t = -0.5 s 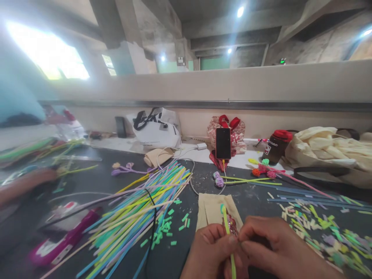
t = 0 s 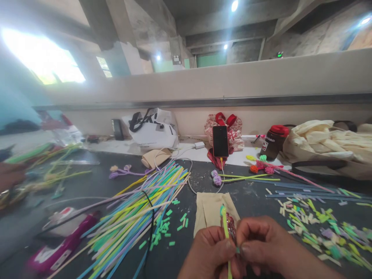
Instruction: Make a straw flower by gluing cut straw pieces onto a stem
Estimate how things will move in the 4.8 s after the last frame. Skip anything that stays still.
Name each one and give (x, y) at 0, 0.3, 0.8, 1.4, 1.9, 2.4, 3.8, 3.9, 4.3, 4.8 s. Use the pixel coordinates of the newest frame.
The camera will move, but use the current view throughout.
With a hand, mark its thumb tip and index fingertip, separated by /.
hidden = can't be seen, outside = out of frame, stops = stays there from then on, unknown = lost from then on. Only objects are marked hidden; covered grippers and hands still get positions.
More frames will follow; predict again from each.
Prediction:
yellow-green straw stem: (227, 234) (229, 235) (222, 229) (225, 229) (225, 229) (228, 232) (229, 235) (229, 236) (233, 238) (239, 245)
short mint-green straw piece: (238, 250) (242, 252) (233, 237) (238, 233) (232, 235) (234, 238) (237, 243) (238, 242) (242, 238) (253, 231)
left hand: (234, 244)/(239, 258) (235, 248)/(243, 259) (228, 233)/(230, 251) (232, 230)/(240, 243) (231, 237)/(229, 243) (234, 241)/(231, 248) (237, 245)/(232, 253) (238, 246)/(232, 254) (241, 243)/(238, 258) (242, 253)/(242, 269)
right hand: (239, 254)/(244, 256) (241, 254)/(244, 258) (237, 236)/(234, 239) (242, 234)/(242, 241) (239, 241)/(239, 249) (238, 242)/(232, 239) (242, 243)/(242, 250) (244, 244)/(245, 256) (249, 236)/(249, 247) (260, 227)/(259, 237)

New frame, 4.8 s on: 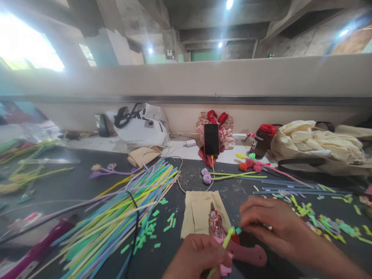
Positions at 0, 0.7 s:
yellow-green straw stem: (225, 244) (228, 251)
short mint-green straw piece: (239, 230) (233, 238)
left hand: (227, 252)/(227, 269) (236, 261)/(234, 275)
right hand: (245, 226)/(244, 236) (242, 234)/(244, 247)

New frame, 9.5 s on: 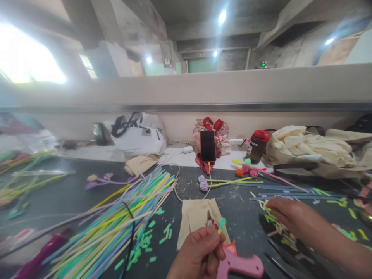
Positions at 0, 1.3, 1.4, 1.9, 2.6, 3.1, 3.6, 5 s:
yellow-green straw stem: (219, 232) (219, 231) (217, 231) (219, 232) (220, 232) (213, 228) (202, 220) (206, 223)
short mint-green straw piece: (223, 223) (223, 223) (221, 222) (222, 223) (222, 223) (215, 218) (202, 210) (208, 214)
left hand: (219, 234)/(222, 244) (218, 232)/(220, 245) (218, 232)/(219, 248) (219, 233)/(220, 249) (219, 234)/(221, 245) (217, 232)/(217, 247) (202, 222)/(208, 229) (207, 224)/(210, 232)

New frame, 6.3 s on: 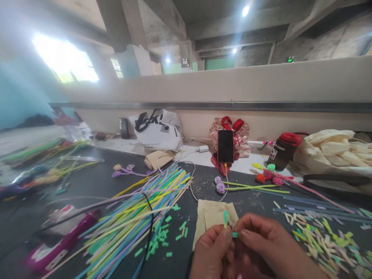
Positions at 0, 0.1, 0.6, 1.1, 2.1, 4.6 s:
yellow-green straw stem: (226, 227) (226, 228) (230, 232) (231, 234) (213, 277) (224, 226)
short mint-green straw piece: (226, 216) (227, 218) (231, 221) (232, 222) (218, 206) (224, 212)
short mint-green straw piece: (235, 235) (235, 236) (238, 239) (240, 242) (225, 221) (231, 231)
left hand: (230, 230)/(231, 242) (230, 232)/(231, 242) (231, 236)/(234, 241) (235, 236)/(239, 251) (222, 225)/(220, 234) (229, 226)/(233, 245)
right hand: (237, 230)/(237, 244) (234, 236)/(238, 246) (237, 239)/(245, 249) (239, 241)/(241, 251) outside/(249, 272) unknown

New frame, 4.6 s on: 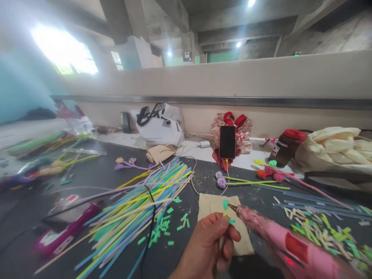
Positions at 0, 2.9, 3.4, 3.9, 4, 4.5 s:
yellow-green straw stem: (224, 217) (204, 222) (220, 234) (232, 228) (233, 229) (236, 250)
pink hot glue gun: hidden (271, 252) (246, 253) (252, 270) stops
short mint-green straw piece: (226, 205) (206, 191) (225, 204) (235, 216) (237, 217) (243, 222)
short mint-green straw piece: (232, 222) (210, 204) (230, 222) (244, 237) (244, 239) (249, 244)
left hand: (230, 217)/(233, 235) (213, 204)/(218, 218) (229, 220)/(229, 235) (237, 229)/(236, 242) (239, 231)/(238, 243) (243, 239)/(249, 276)

